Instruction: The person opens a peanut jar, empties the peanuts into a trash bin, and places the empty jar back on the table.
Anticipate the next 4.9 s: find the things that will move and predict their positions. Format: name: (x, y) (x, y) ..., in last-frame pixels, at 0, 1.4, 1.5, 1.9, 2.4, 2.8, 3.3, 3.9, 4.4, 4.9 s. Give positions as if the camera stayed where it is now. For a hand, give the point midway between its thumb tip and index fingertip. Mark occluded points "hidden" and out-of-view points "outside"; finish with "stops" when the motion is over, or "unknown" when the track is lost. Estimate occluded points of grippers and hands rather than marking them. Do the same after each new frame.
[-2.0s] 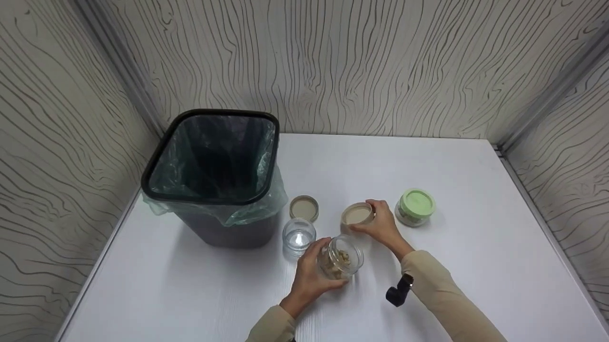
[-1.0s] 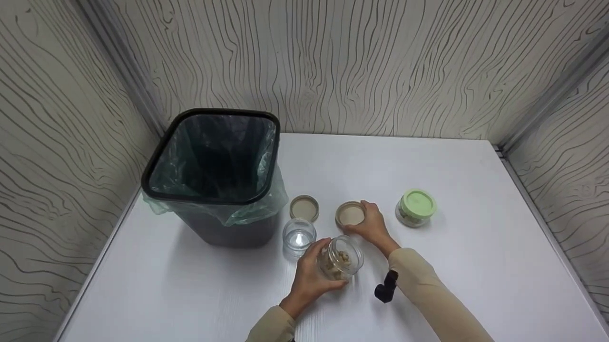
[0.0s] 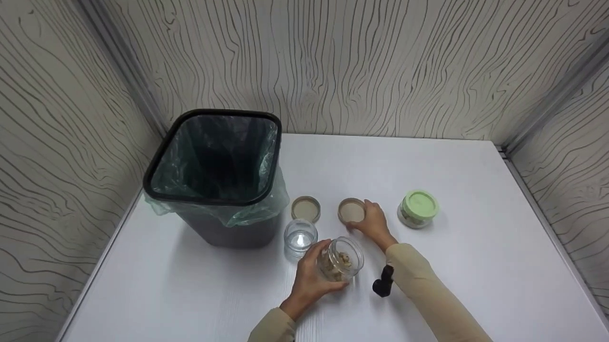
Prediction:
clear plastic peanut jar: (341, 259) (340, 253) (338, 252) (335, 245) (331, 240) (325, 235) (321, 227) (323, 225) (324, 215) (310, 202)
left hand: (347, 268) (345, 261) (345, 260) (341, 254) (337, 249) (333, 242) (329, 236) (332, 235) (331, 225) (317, 213)
right hand: (365, 220) (365, 224) (364, 225) (361, 229) (356, 232) (351, 231) (346, 233) (336, 229) (333, 225) (323, 226)

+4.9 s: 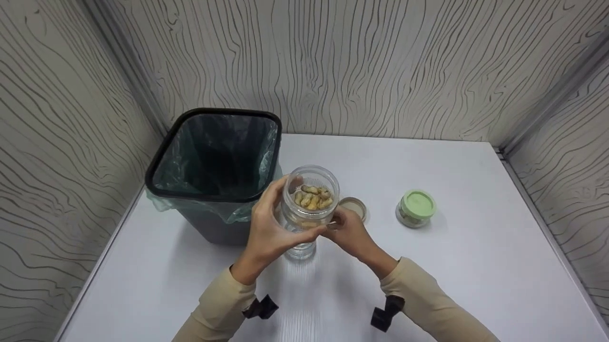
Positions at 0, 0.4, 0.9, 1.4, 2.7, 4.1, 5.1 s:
clear plastic peanut jar: (309, 199) (289, 181) (274, 172) (254, 160) (220, 156) (179, 148) (173, 144)
left hand: (316, 209) (298, 193) (282, 183) (264, 173) (231, 169) (189, 158) (180, 155)
right hand: (322, 224) (312, 224) (306, 219) (295, 214) (277, 196) (282, 191) (282, 192)

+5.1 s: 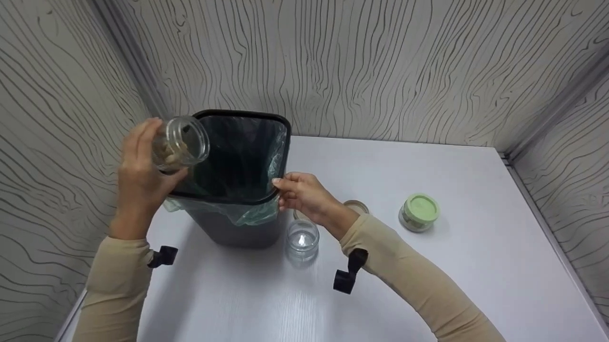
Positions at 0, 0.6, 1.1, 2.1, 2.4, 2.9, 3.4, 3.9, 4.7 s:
clear plastic peanut jar: (179, 144) (193, 148) (190, 146) (188, 145) (186, 146) (184, 148) (186, 148) (192, 150) (193, 151)
left hand: (185, 155) (192, 155) (189, 155) (185, 146) (183, 148) (182, 149) (186, 149) (196, 148) (197, 149)

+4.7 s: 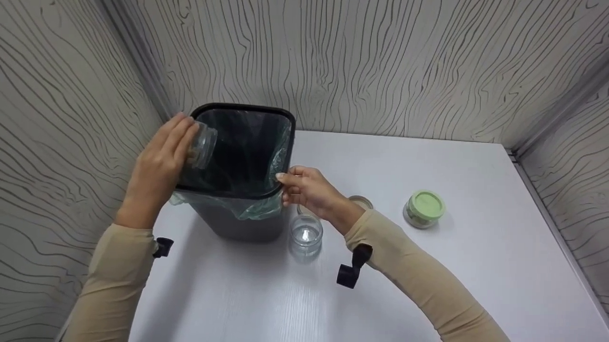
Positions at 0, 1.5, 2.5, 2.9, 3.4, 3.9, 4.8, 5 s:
clear plastic peanut jar: (197, 144) (196, 146) (205, 145) (204, 146) (213, 148) (211, 148) (213, 155) (208, 149)
left hand: (201, 142) (194, 141) (201, 142) (203, 142) (215, 144) stops

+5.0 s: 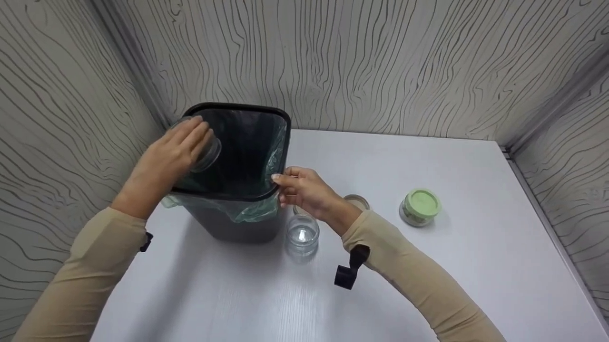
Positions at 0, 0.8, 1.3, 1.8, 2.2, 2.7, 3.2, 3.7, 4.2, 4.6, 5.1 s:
clear plastic peanut jar: (202, 150) (201, 151) (200, 147) (195, 144) (190, 143) (191, 147) (193, 148) (193, 152) (197, 158) (205, 162) (219, 168)
left hand: (205, 148) (201, 146) (197, 144) (189, 139) (184, 145) (190, 151) (193, 158) (197, 162) (203, 167) (211, 172) (227, 177)
right hand: (286, 189) (286, 188) (286, 188) (285, 188) (284, 188) (286, 188) (292, 191) (296, 197) (303, 206) (313, 211) (322, 216)

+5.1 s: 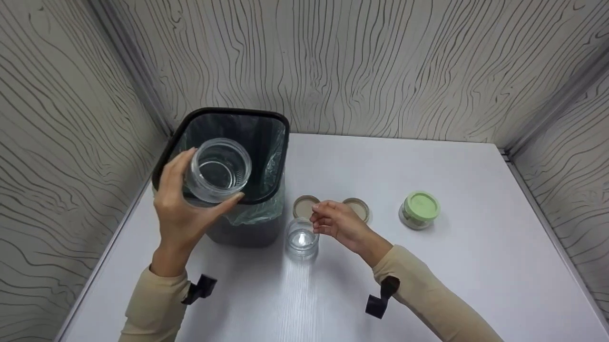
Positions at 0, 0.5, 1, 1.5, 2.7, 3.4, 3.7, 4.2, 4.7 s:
clear plastic peanut jar: (218, 171) (231, 176) (254, 186) (272, 193) (312, 214) (329, 227) (334, 230) (339, 234) (346, 241)
left hand: (226, 181) (238, 185) (261, 194) (279, 200) (319, 222) (338, 234) (344, 238) (349, 242) (355, 249)
right hand: (321, 219) (327, 221) (337, 224) (343, 226) (354, 229) (360, 231) (362, 230) (367, 232) (375, 236)

